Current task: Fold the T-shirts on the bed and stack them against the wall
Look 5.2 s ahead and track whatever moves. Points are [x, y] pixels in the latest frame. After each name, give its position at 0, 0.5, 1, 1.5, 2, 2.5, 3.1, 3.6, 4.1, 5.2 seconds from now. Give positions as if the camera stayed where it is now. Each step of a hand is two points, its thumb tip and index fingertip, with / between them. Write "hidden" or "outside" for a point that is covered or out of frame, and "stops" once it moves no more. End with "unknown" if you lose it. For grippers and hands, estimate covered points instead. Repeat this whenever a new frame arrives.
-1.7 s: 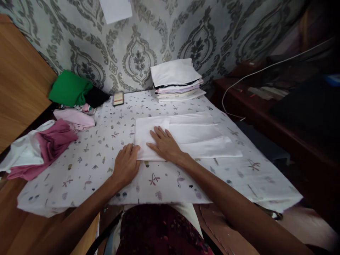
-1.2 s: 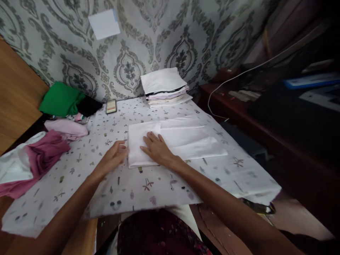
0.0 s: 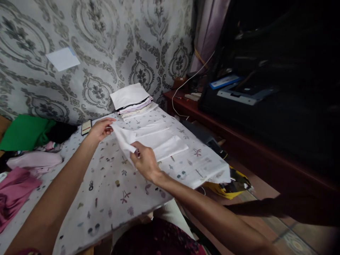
white T-shirt: [149, 140] [155, 140] [162, 142] [158, 146] [158, 141] [158, 143] [162, 140] [154, 152] [150, 160] [152, 162]
left hand: [114, 124]/[114, 121] [158, 112]/[157, 112] [162, 122]/[164, 116] [164, 127]/[165, 121] [141, 121]/[142, 121] [141, 124]/[142, 125] [153, 163]/[149, 156] [124, 161]/[126, 159] [121, 170]/[120, 168] [147, 184]/[149, 165]
right hand: [133, 153]/[128, 148] [177, 145]/[168, 142] [182, 144]/[177, 142] [160, 140]/[163, 129] [161, 136]/[162, 130] [144, 134]/[145, 126] [156, 124]/[155, 122] [162, 131]/[166, 131] [137, 137]/[137, 134] [133, 144]/[134, 134]

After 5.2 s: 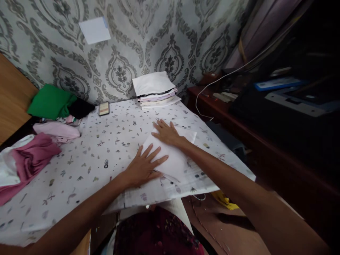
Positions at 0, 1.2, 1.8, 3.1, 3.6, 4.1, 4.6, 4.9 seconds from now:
white T-shirt: [167, 156] [167, 153] [167, 151] [154, 154] [151, 153] [156, 150] stops
left hand: [162, 176]/[167, 157] [158, 153]/[156, 139] [185, 201]/[195, 185] [142, 135]/[144, 131] [147, 149]/[134, 138] [139, 147]/[129, 138] [132, 142]/[127, 141] [135, 153]/[134, 149]
right hand: [152, 134]/[153, 124] [157, 126]/[156, 120] [165, 130]/[164, 123] [152, 131]/[150, 130] [149, 136]/[152, 127] [163, 128]/[165, 122] [168, 138]/[172, 138] [171, 143]/[172, 143]

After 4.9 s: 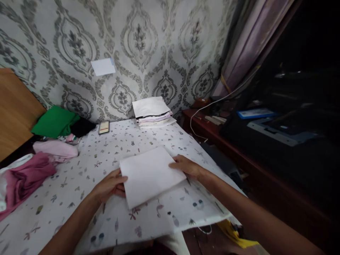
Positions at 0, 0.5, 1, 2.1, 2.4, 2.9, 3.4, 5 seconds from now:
white T-shirt: [150, 174] [149, 115] [151, 106] stops
light pink T-shirt with cartoon print: [56, 149] [56, 149] [56, 149] [56, 149] [56, 149] [55, 148] [129, 177] [128, 171]
left hand: [131, 176]/[130, 170] [132, 118]/[132, 111] [138, 108]/[138, 103] [123, 129]/[123, 124] [80, 140]/[83, 138] [69, 155]/[72, 152] [93, 190]/[103, 163] [115, 177]/[119, 169]
right hand: [167, 166]/[167, 166] [164, 114]/[164, 112] [165, 105]/[164, 104] [153, 107]/[154, 104] [148, 127]/[146, 129] [138, 170]/[131, 165] [131, 171]/[123, 160] [136, 173]/[131, 164]

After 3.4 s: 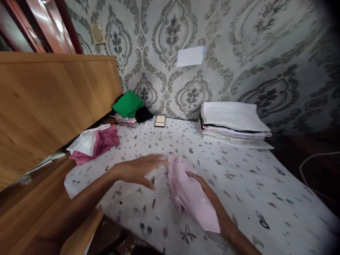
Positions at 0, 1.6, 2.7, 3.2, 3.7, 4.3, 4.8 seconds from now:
light pink T-shirt with cartoon print: [190, 194] [190, 188] hidden [184, 174] [206, 187] [178, 198] [173, 197]
left hand: [156, 188]/[168, 164] [170, 181]/[176, 176] unknown
right hand: [193, 188]/[185, 169] [196, 193]/[189, 176] unknown

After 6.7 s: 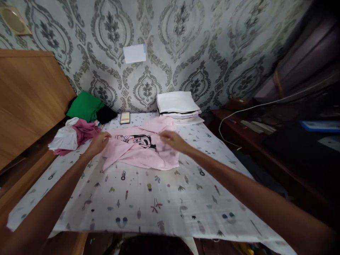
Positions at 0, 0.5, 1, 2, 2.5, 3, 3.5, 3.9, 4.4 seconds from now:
light pink T-shirt with cartoon print: [142, 146] [144, 145] [140, 157] [139, 153] [140, 162] [137, 166] [136, 171] [134, 167] [134, 167]
left hand: [108, 139]/[111, 137] [106, 146]/[109, 147] [84, 173]/[82, 176] [129, 172]/[125, 179] [90, 180]/[95, 178] [65, 189]/[70, 191] [162, 151]/[166, 153] [179, 145]/[181, 146] [181, 140]/[182, 136]
right hand: [160, 137]/[158, 135] [156, 156]/[155, 160] [178, 202]/[173, 210] [153, 174]/[148, 170] [150, 225]/[142, 196] outside [174, 162]/[177, 160] [170, 164]/[177, 165] [189, 168]/[195, 164]

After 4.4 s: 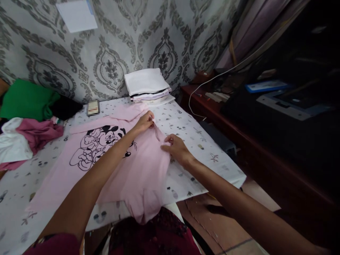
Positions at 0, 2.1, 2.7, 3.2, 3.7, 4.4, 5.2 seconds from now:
light pink T-shirt with cartoon print: [109, 160] [118, 156] [120, 160] [117, 157] [116, 157] [115, 154] [118, 158]
left hand: [154, 122]/[154, 118] outside/[133, 248] [102, 138]/[105, 138] [90, 124]/[91, 123] [87, 118]/[91, 117] [84, 116]/[86, 116] [77, 134]/[75, 137]
right hand: [161, 147]/[166, 142] [166, 224]/[169, 230] [138, 137]/[135, 135] [133, 104]/[131, 105] [134, 110]/[135, 112] [145, 90]/[149, 93] [155, 120]/[157, 122]

